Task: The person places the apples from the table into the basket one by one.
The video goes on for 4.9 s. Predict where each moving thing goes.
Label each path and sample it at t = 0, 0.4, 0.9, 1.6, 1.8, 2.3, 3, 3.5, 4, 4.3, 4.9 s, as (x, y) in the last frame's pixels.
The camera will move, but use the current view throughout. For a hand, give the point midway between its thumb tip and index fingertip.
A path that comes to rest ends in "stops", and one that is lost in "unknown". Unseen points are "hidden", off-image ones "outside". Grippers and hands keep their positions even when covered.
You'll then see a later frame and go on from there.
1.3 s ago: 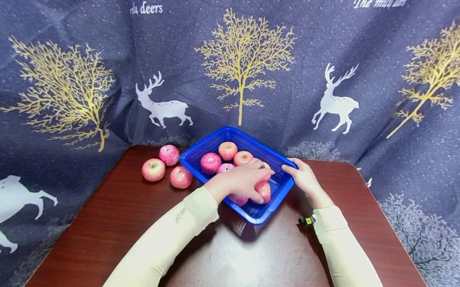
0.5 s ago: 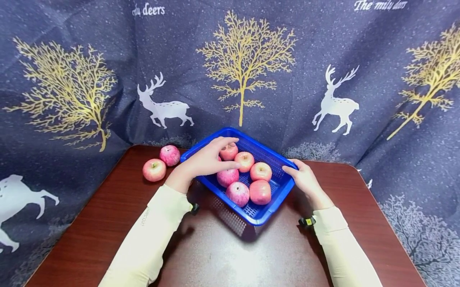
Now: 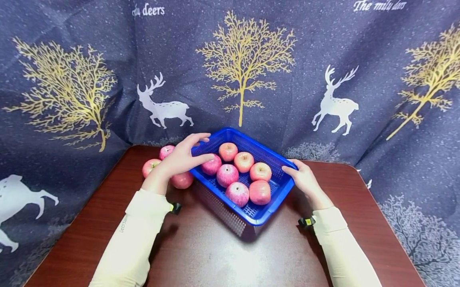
left hand: (210, 146) (191, 144) (171, 143) (159, 145) (158, 146) (161, 154) (162, 161) (162, 163) (160, 163) (157, 161) (151, 152)

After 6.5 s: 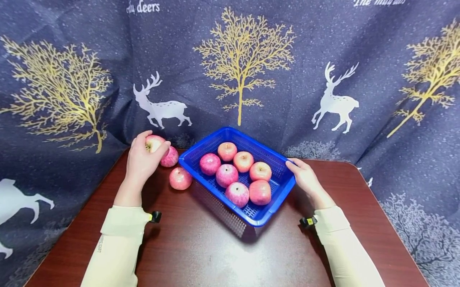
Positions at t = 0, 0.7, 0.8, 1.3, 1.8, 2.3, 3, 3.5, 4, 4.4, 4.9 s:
red and yellow apple: (155, 147) (177, 145) (181, 144) (203, 143) (227, 145) (243, 147) (259, 157) (269, 162) (276, 169) (279, 173) (279, 174)
left hand: (157, 136) (178, 133) (182, 133) (206, 132) (233, 134) (250, 137) (268, 152) (277, 159) (284, 169) (287, 174) (281, 169)

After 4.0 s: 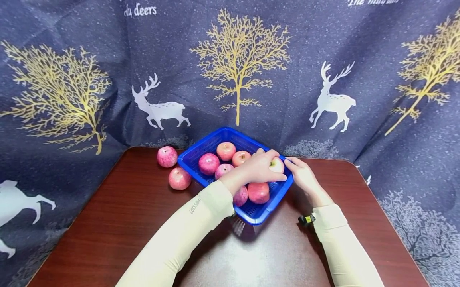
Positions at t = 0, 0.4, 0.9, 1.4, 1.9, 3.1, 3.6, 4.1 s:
left hand: (282, 167) (284, 173) (278, 168) (277, 173) (269, 164) (194, 135) (177, 141) (168, 144)

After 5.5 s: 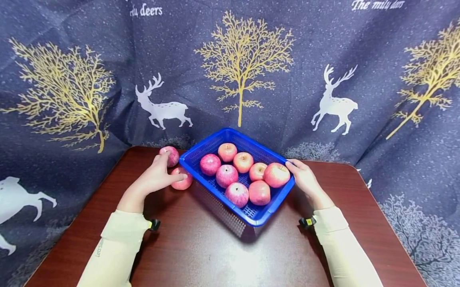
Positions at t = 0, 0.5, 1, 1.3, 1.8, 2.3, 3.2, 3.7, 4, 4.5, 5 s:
pinkish-red apple: (181, 179) (181, 179) (182, 177) (182, 177) (182, 178) (182, 177) (174, 174) (164, 167) (161, 164) (158, 157) (159, 152)
left hand: (177, 164) (181, 169) (184, 173) (185, 175) (187, 175) (185, 175) (177, 172) (167, 168) (164, 164) (158, 151) (159, 146)

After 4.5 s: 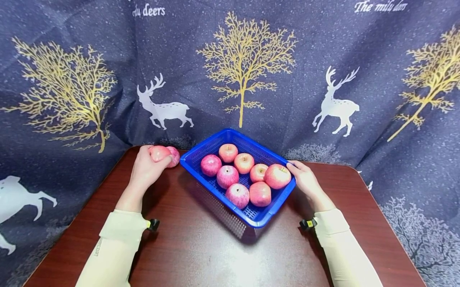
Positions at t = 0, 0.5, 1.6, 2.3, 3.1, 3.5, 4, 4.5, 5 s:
pinkish-red apple: (159, 157) (160, 152) (182, 154) (206, 159) (232, 167) (244, 176) (250, 187) (253, 195) (255, 200)
left hand: (159, 152) (161, 146) (181, 147) (207, 154) (238, 162) (253, 174) (259, 186) (261, 194) (262, 200)

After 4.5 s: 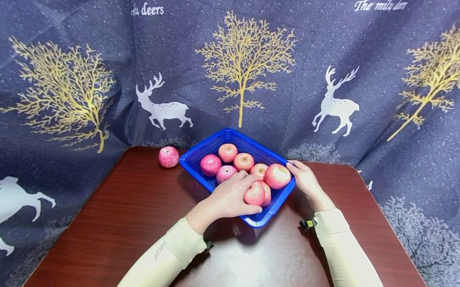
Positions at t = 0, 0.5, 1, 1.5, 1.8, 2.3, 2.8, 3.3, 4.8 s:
pinkish-red apple: (253, 195) (255, 200) (254, 203) stops
left hand: (260, 194) (262, 200) (262, 204) (259, 203) (250, 189) (227, 166) (206, 151) (182, 138) (163, 146)

